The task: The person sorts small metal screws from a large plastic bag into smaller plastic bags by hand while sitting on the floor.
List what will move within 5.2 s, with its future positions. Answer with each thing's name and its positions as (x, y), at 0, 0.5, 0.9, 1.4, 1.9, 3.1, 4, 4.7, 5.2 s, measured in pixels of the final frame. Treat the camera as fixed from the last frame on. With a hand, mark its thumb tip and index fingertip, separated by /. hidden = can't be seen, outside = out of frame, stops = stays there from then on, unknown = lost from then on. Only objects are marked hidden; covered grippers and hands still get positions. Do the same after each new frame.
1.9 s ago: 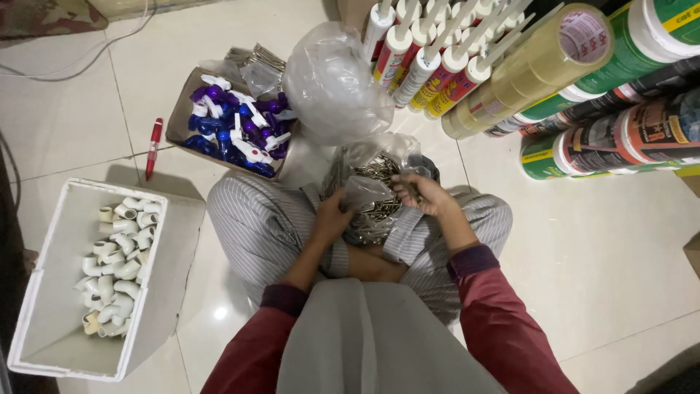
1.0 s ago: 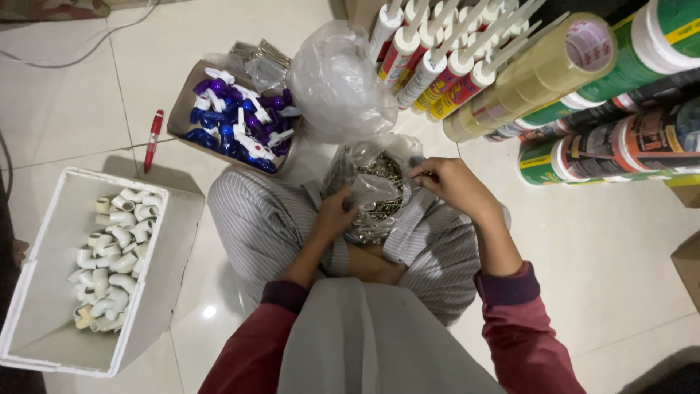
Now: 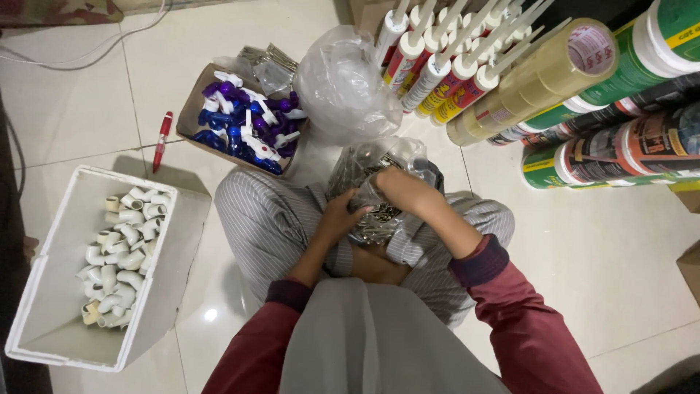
small clear plastic bag: (370, 195) (370, 189) (379, 182) (377, 176) (373, 187) (365, 157) (322, 103) (315, 41) (315, 41)
left hand: (372, 209)/(364, 190) (374, 209)/(362, 190) (373, 202)/(363, 189) (370, 196)/(363, 188) (372, 200)/(367, 191) (351, 160)/(351, 173) (308, 126)/(312, 126) (390, 158)/(392, 155) (377, 151)/(373, 143)
right hand: (388, 195)/(386, 198) (395, 186)/(374, 170) (394, 157)/(385, 151) (406, 179)/(393, 175) (383, 188)/(381, 180) (376, 182)/(385, 185) (348, 148)/(349, 145) (416, 160)/(417, 153) (421, 152)/(419, 142)

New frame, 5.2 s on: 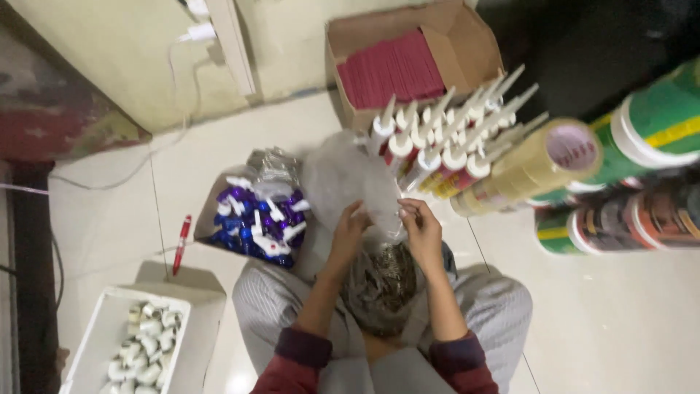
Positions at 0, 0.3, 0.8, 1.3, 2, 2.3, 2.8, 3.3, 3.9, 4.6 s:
small clear plastic bag: (382, 213) (375, 249) (385, 280) (373, 270) (381, 263) (365, 251) (364, 254) (383, 248) (334, 241) (324, 252)
left hand: (364, 210)/(362, 202) (359, 220)/(351, 218) (387, 290)/(384, 277) (366, 271)/(369, 280) (369, 277)/(370, 277) (364, 270)/(365, 267) (352, 259)/(346, 250) (345, 253)/(338, 244) (323, 255)/(313, 245) (316, 270)/(328, 248)
right hand: (404, 210)/(401, 200) (402, 263)/(404, 250) (390, 262)/(388, 268) (398, 276)/(398, 288) (383, 278)/(386, 281) (372, 269)/(375, 269) (379, 264)/(379, 266) (371, 270)/(378, 250) (349, 277)/(361, 257) (356, 237)/(353, 215)

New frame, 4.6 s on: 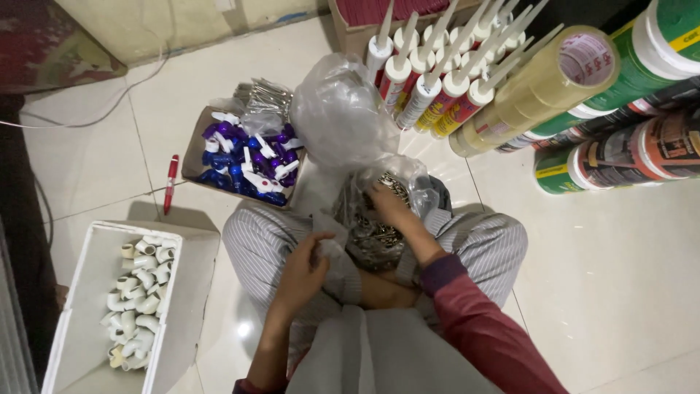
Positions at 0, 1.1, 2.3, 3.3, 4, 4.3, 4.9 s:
small clear plastic bag: (330, 241) (331, 250) (335, 248) (335, 248) (358, 227) (368, 239) (345, 212)
handful of metal screws: hidden (390, 207) (397, 215) (390, 214) (398, 239) (395, 242) hidden
left hand: (323, 261)/(335, 236) (325, 265)/(334, 247) (333, 271)/(342, 254) (335, 271)/(344, 255) (361, 233)/(356, 230) (357, 228)/(357, 224) (368, 247)/(373, 241)
right hand: (367, 213)/(363, 190) (390, 212)/(389, 200) (400, 205)/(393, 205) (384, 223)/(388, 212) (415, 239)/(406, 227) (395, 248)/(390, 235) (397, 246)/(392, 233)

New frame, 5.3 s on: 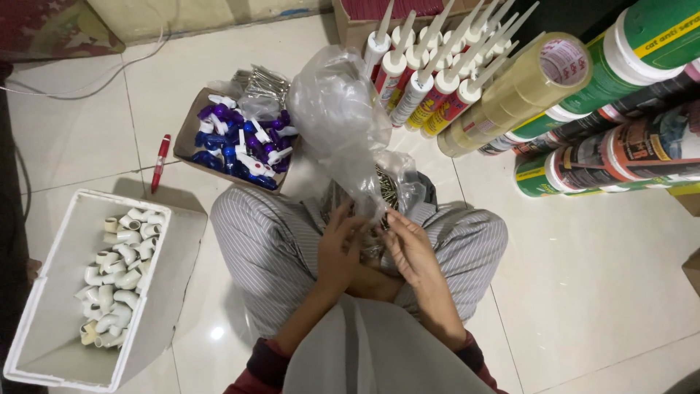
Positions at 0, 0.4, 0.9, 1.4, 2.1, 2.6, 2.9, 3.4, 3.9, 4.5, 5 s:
small clear plastic bag: (357, 184) (333, 193) (346, 183) (352, 184) (361, 187) (361, 187) (364, 192) (367, 199) (369, 195) (368, 200) (364, 192)
left hand: (363, 225)/(369, 220) (368, 224)/(367, 224) (356, 222)/(362, 226) (368, 226)/(371, 230) (344, 171)/(339, 139) (350, 179)/(346, 179) (357, 190)/(341, 165) (356, 199)/(356, 190) (372, 199)/(374, 204) (364, 202)/(372, 208) (343, 189)/(356, 194)
right hand: (390, 220)/(385, 210) (369, 231)/(364, 216) (366, 223)/(361, 205) (370, 224)/(363, 231) (378, 224)/(372, 203) (385, 217)/(381, 197) (379, 216)/(377, 194) (378, 212)/(379, 194) (378, 212)/(387, 190) (372, 211)/(379, 208) (382, 216)/(380, 214)

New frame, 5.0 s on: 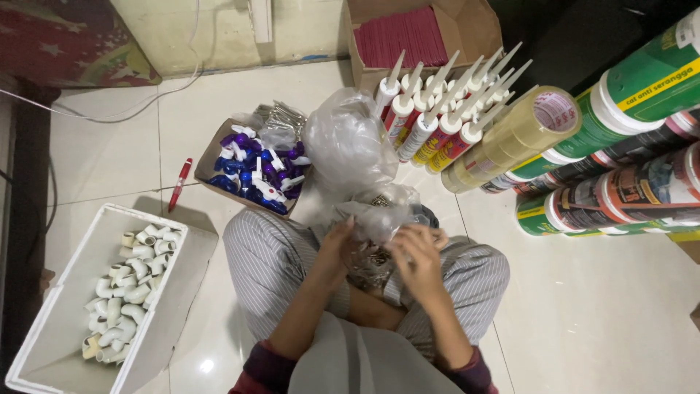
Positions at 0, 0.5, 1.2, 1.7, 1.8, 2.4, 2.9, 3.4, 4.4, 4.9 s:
small clear plastic bag: (372, 222) (375, 236) (331, 252) (331, 250) (331, 252) (329, 250) (331, 251) (334, 250) (327, 246) (337, 258)
handful of metal screws: hidden hidden hidden hidden hidden (396, 224) (398, 224) (396, 226) (389, 218) (386, 214)
left hand: (352, 218)/(364, 224) (361, 224)/(372, 222) (328, 239)/(332, 237) (322, 237)/(327, 234) (320, 237)/(326, 234) (318, 241)/(326, 238) (322, 240)/(329, 238) (324, 238)/(329, 236) (318, 231)/(322, 228) (316, 232)/(318, 231)
right hand: (387, 245)/(386, 243) (373, 240)/(374, 239) (392, 232)/(385, 222) (394, 236)/(394, 233) (393, 231)/(397, 230) (394, 222)/(391, 221) (394, 230)/(392, 218) (390, 235)/(385, 223) (376, 212)/(372, 203) (384, 220)/(379, 214)

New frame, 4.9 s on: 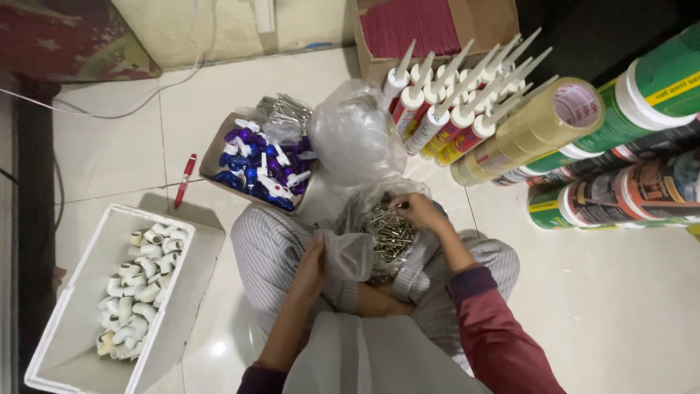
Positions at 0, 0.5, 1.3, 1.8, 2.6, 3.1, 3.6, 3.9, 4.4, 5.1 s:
small clear plastic bag: (348, 255) (360, 249) (369, 244) (379, 253) (380, 262) (378, 260) (388, 262) (391, 267) (388, 252) (390, 246)
handful of metal screws: (396, 207) (406, 226) (418, 227) (414, 236) (405, 250) hidden hidden hidden hidden hidden
left hand: (326, 230)/(328, 227) (334, 233)/(334, 230) (344, 234)/(342, 232) (360, 242)/(358, 236) (374, 240)/(367, 243) (371, 242)/(372, 243) (376, 250)/(383, 250) (379, 256)/(391, 252) (371, 245)/(386, 259) (381, 257)/(388, 250)
right hand: (394, 213)/(389, 207) (409, 225)/(404, 216) (427, 234)/(417, 223) (412, 244)/(401, 235) (396, 268)/(394, 263) (383, 265)/(377, 260) (399, 257)/(391, 252) (391, 256)/(397, 262) (424, 249)/(427, 253) (395, 256)/(390, 245)

